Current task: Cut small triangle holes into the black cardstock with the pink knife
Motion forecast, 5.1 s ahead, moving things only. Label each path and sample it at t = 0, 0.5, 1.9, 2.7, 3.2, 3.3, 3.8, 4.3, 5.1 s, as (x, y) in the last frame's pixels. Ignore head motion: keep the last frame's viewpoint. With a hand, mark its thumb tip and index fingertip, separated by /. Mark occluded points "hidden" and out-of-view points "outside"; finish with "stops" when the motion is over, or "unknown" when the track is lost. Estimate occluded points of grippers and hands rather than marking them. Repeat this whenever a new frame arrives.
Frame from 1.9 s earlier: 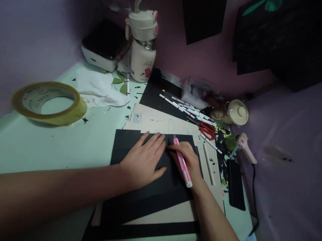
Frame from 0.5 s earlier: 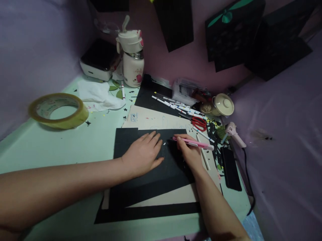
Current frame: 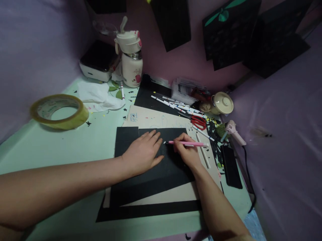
pink craft knife: (186, 143) (185, 145) (193, 144) (184, 146) (185, 146) (186, 146) (184, 153) (183, 153) (187, 152)
right hand: (175, 141)/(176, 145) (172, 143)/(173, 146) (180, 137)/(177, 137) (172, 142)/(170, 143) (172, 141)/(171, 144) (173, 141)/(171, 144) (172, 144)/(170, 147) (171, 144)/(170, 147) (175, 143)/(174, 145)

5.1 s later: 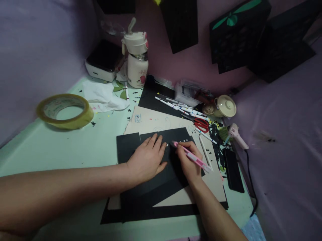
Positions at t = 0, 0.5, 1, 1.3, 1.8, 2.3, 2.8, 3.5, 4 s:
pink craft knife: (191, 155) (192, 144) (190, 143) (190, 142) (191, 143) (191, 143) (194, 143) (193, 142) (196, 141)
right hand: (179, 146)/(178, 147) (179, 144)/(180, 145) (178, 144)/(179, 145) (178, 143)/(179, 144) (178, 144)/(179, 145) (178, 144)/(179, 145) (180, 142)/(181, 145) (179, 142)/(180, 145) (183, 138)/(182, 136)

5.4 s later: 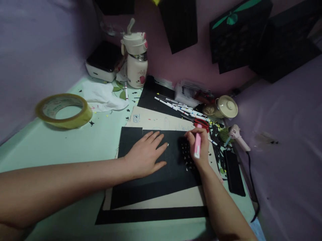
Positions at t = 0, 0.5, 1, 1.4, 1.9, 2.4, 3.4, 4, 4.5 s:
pink craft knife: (198, 143) (198, 145) (197, 145) (194, 142) (193, 142) (193, 145) stops
left hand: (166, 162)/(167, 144) (166, 163)/(169, 145) (167, 163)/(170, 145) (167, 163)/(171, 147) (166, 163)/(170, 150) (167, 177)/(171, 149) (167, 176)/(171, 150) unknown
right hand: (190, 133)/(193, 134) (184, 138)/(178, 136) (184, 141)/(179, 137) (182, 143)/(181, 143) (180, 143)/(179, 144) (177, 143)/(178, 144) (179, 145)/(180, 149) stops

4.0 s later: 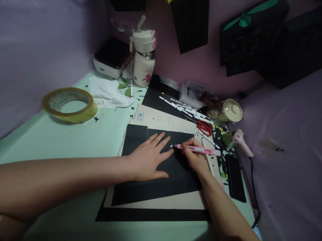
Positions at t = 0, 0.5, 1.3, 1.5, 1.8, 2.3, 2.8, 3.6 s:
right hand: (183, 145)/(184, 150) (182, 145)/(183, 148) (183, 144)/(182, 142) (184, 145)/(183, 147) stops

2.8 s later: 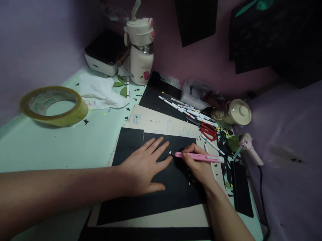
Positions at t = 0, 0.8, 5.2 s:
pink craft knife: (198, 157) (199, 157) outside
right hand: (182, 153)/(184, 157) (184, 152)/(185, 156) (264, 233)/(268, 238)

